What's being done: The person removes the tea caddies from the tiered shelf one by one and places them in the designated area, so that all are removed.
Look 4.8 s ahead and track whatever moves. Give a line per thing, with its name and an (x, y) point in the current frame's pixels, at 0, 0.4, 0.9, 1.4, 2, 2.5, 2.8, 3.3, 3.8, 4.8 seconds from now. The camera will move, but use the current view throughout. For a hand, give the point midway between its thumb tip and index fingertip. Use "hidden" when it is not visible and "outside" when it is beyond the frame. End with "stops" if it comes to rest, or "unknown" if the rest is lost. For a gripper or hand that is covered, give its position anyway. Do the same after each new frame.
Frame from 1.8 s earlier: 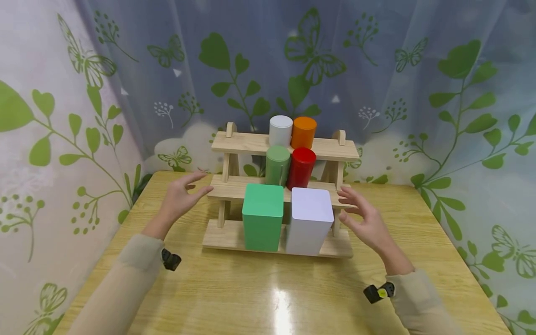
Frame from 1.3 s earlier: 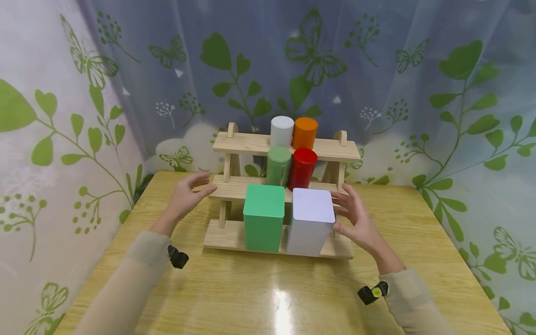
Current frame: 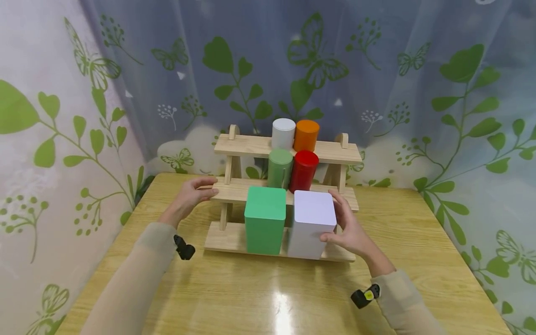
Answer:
white square tea caddy: (312, 224) (312, 224) (313, 226) (322, 231) (331, 240) (327, 251) (319, 260) (302, 269) (283, 272) (242, 268)
right hand: (321, 211) (321, 211) (321, 211) (331, 216) (341, 226) (337, 238) (329, 246) (314, 254) (295, 257) (259, 256)

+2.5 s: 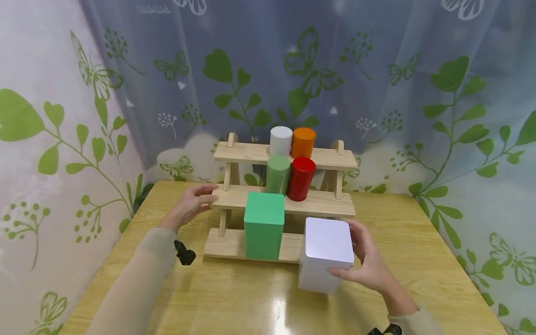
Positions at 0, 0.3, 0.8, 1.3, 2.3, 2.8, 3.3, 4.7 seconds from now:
white square tea caddy: (325, 254) (317, 263) (300, 272) (282, 274) (242, 271) (226, 269) (220, 267) (215, 272)
right hand: (335, 241) (327, 249) (312, 257) (294, 260) (258, 259) (243, 257) (235, 255) (233, 265)

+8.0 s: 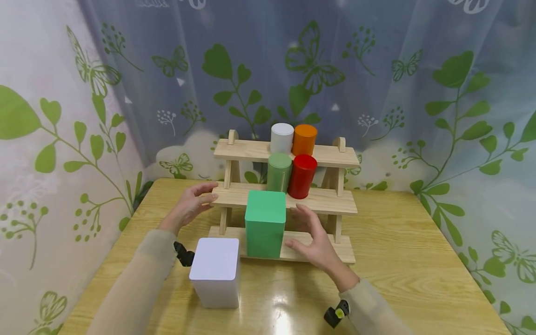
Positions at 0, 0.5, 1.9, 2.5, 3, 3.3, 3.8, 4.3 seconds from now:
green square tea caddy: (265, 224) (265, 224) (265, 224) (267, 226) (269, 230) (271, 233) (277, 240) (278, 251)
right hand: (291, 219) (284, 216) (278, 211) (279, 214) (282, 217) (284, 220) (290, 228) (291, 240)

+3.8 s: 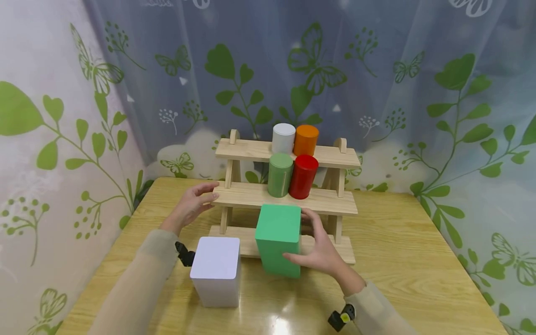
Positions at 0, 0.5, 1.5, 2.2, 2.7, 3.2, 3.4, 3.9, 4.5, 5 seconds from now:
green square tea caddy: (278, 240) (279, 250) (267, 272) stops
right hand: (291, 227) (292, 240) (280, 259) (280, 261) (278, 261) (282, 261) (286, 258) (295, 249) (304, 234) (311, 218)

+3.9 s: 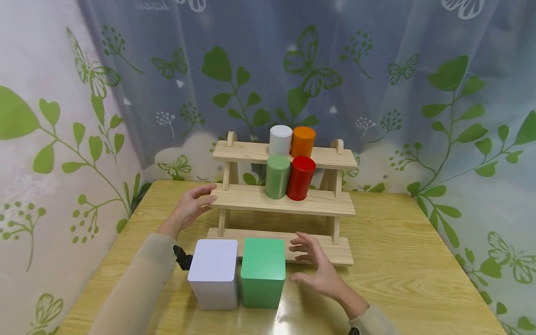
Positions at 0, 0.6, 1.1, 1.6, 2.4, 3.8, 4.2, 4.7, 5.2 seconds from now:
red cylindrical tea caddy: (301, 178) (301, 178) (301, 178) (301, 178) (301, 178) (301, 178) (301, 180) (304, 185) (307, 191)
right hand: (293, 250) (302, 235) (309, 219) (312, 204) (312, 181) (303, 168) (304, 171) (307, 175) (310, 180)

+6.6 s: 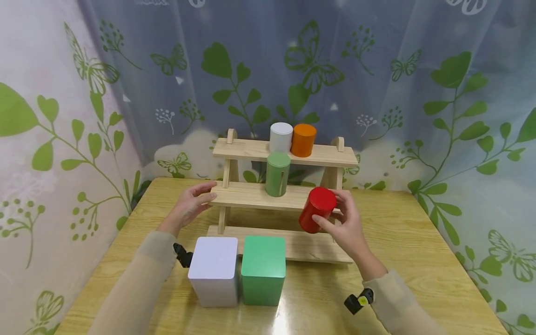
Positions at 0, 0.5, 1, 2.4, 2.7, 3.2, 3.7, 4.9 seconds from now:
red cylindrical tea caddy: (317, 209) (318, 224) (315, 243) (303, 282) stops
right hand: (320, 201) (320, 216) (316, 235) (305, 269) (304, 270) (308, 268) (316, 260) (321, 236)

